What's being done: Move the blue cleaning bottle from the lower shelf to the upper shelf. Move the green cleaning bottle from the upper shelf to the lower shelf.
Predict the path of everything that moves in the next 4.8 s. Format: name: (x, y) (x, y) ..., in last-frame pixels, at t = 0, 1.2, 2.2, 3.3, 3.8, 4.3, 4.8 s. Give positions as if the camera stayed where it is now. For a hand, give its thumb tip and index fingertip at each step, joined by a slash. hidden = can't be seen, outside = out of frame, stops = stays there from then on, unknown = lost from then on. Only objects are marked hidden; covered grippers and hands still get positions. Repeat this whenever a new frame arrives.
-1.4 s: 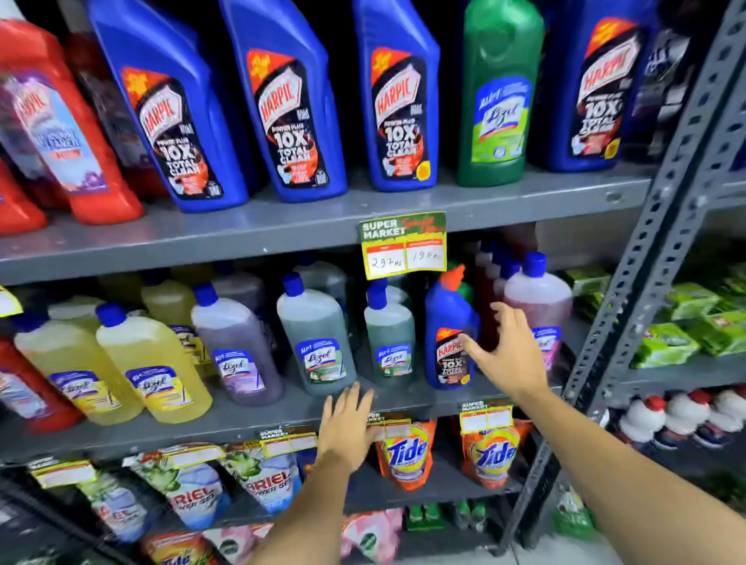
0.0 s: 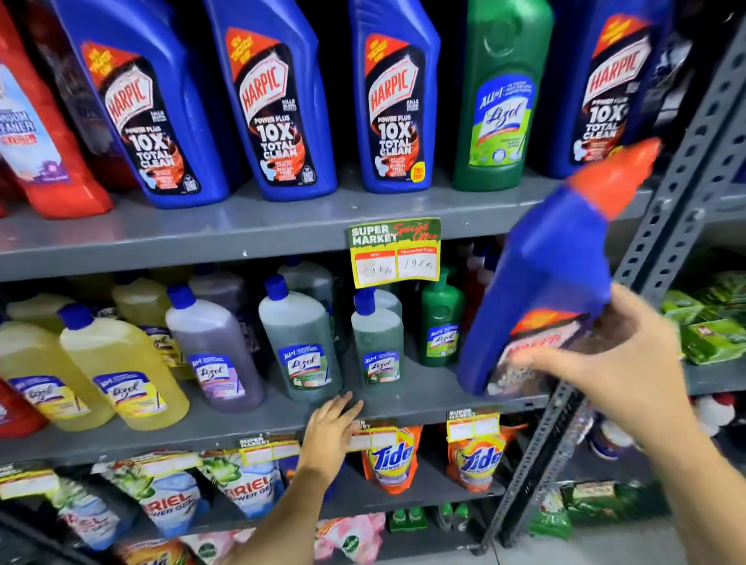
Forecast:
blue Harpic bottle with orange cap: (545, 283) (371, 131) stops
green Lizol bottle: (501, 93) (501, 93) (525, 72) (439, 347) (437, 347) (445, 344) (447, 343)
left hand: (355, 421)/(359, 401) (396, 328)/(401, 314) (359, 217)/(336, 205) (347, 425)/(366, 398) stops
right hand: (508, 362)/(546, 298) (503, 47)/(527, 38) (480, 120)/(528, 90) (424, 384)/(449, 349) (403, 392)/(457, 354) (416, 385)/(460, 359) (418, 386)/(460, 358)

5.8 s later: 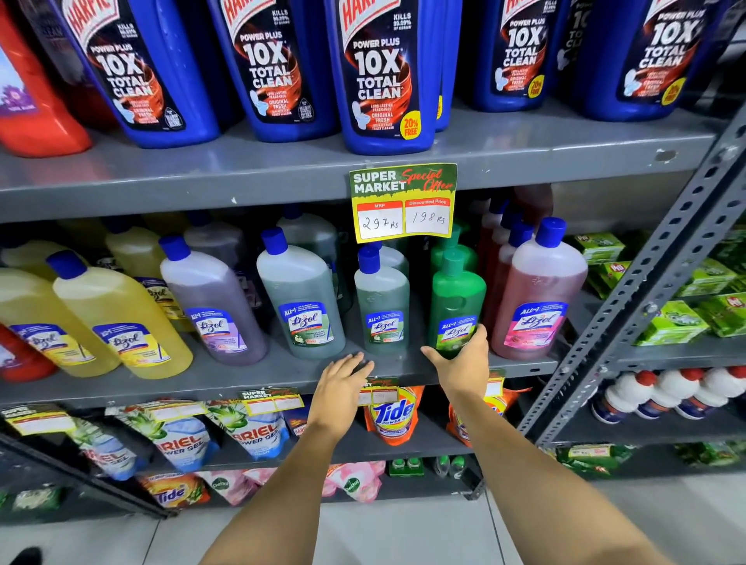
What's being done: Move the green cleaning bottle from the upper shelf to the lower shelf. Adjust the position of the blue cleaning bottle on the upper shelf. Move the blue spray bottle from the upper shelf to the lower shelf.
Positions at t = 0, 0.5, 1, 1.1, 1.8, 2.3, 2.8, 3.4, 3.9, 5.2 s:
blue Harpic bottle with orange cap: (382, 61) (382, 61) (390, 17) (393, 18) (480, 4) outside outside outside outside hidden
green Lizol bottle: (456, 306) (460, 332) (460, 332) (460, 332) (460, 332) (460, 332) (460, 332) (460, 332) (460, 332) hidden
left hand: (348, 380)/(369, 351) (343, 179)/(339, 144) (312, 146)/(313, 164) (314, 148)/(315, 159) (323, 149)/(324, 148) (324, 151)/(323, 152) (322, 152)/(322, 151) (324, 152)/(324, 154) (315, 157)/(321, 143) outside
right hand: (423, 348)/(472, 328) (513, 170)/(534, 146) (303, 66)/outside (320, 80)/outside (411, 87)/outside (458, 113)/(589, 26) (467, 111)/(579, 36) (473, 111)/(573, 32) (504, 53)/(623, 20) outside

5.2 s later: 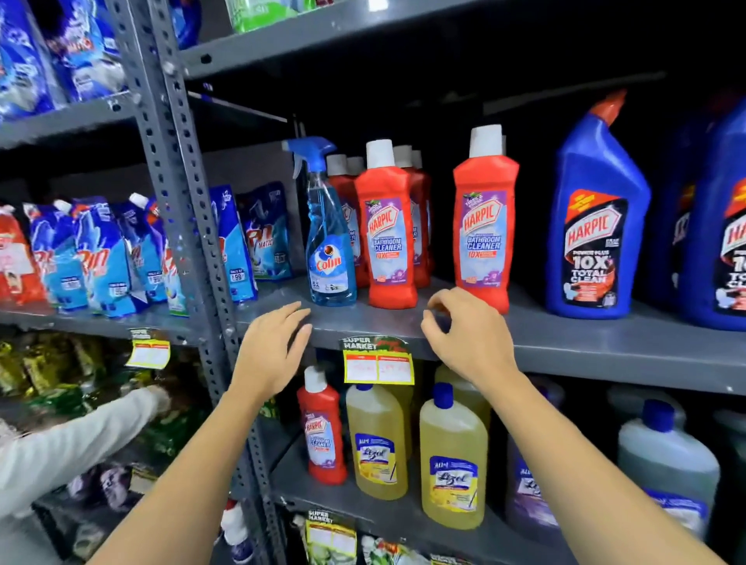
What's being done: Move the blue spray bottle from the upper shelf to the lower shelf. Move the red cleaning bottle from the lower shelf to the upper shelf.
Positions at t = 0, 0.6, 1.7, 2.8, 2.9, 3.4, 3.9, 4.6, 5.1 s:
blue Colin spray bottle: (328, 233) (328, 233) (310, 225) (369, 452) (367, 451) (371, 449) (338, 452) stops
red Harpic bottle with white cap: (322, 428) (322, 428) (322, 428) (322, 428) (322, 428) (322, 428) (322, 428) (321, 423) (294, 383)
left hand: (306, 327)/(305, 313) (309, 327)/(299, 317) (302, 332)/(292, 310) (349, 515)/(357, 497) (349, 516)/(356, 498) (349, 513)/(356, 495) (305, 514)/(303, 488) (308, 519)/(306, 490) (288, 437)/(290, 421)
right hand: (428, 313)/(430, 314) (366, 276)/(372, 275) (298, 257)/(328, 237) (383, 491)/(409, 462) (384, 489)/(412, 458) (393, 497)/(432, 476) (361, 529)/(379, 514) (301, 417)/(325, 393) (250, 378)/(275, 331)

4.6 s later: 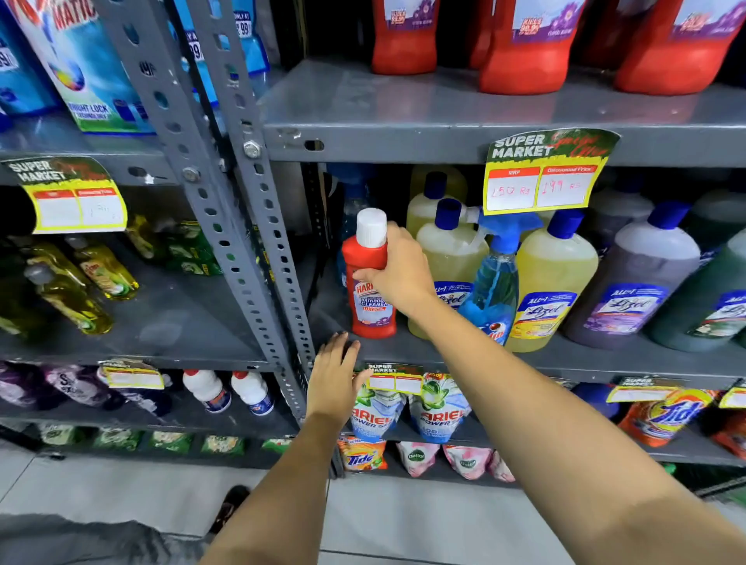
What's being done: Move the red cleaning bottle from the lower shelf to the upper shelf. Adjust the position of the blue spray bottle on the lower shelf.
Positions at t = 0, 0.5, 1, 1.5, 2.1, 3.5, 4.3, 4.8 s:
blue Colin spray bottle: (493, 289) (493, 289) (493, 289) (493, 289) (493, 289) (493, 289) (489, 301) (447, 302)
red Harpic bottle with white cap: (369, 277) (436, 221) outside outside outside outside (413, 22) (413, 22)
left hand: (367, 373)/(353, 347) (360, 300)/(356, 281) (404, 118)/(378, 117) (402, 119)/(379, 114) (403, 115)/(378, 112) (402, 116)/(379, 109) (368, 372)/(358, 334) (369, 371)/(356, 336)
right hand: (355, 274)/(377, 240) (402, 215)/(428, 117) outside (435, 67)/(491, 3) (405, 66)/(451, 20) (427, 34)/(468, 13) (478, 331)/(511, 302) (438, 332)/(457, 310)

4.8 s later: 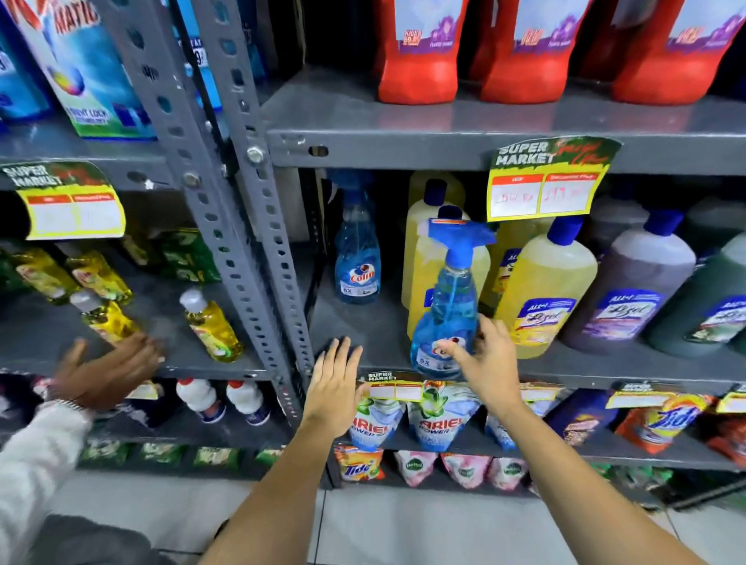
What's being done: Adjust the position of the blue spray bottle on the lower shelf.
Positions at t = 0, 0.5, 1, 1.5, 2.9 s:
blue Colin spray bottle: (448, 309) (403, 300) (386, 287) (368, 278) (358, 279)
right hand: (438, 339)/(458, 317) (400, 344)/(427, 317) (379, 332)/(408, 313) (374, 309)/(392, 291) (356, 309)/(373, 285)

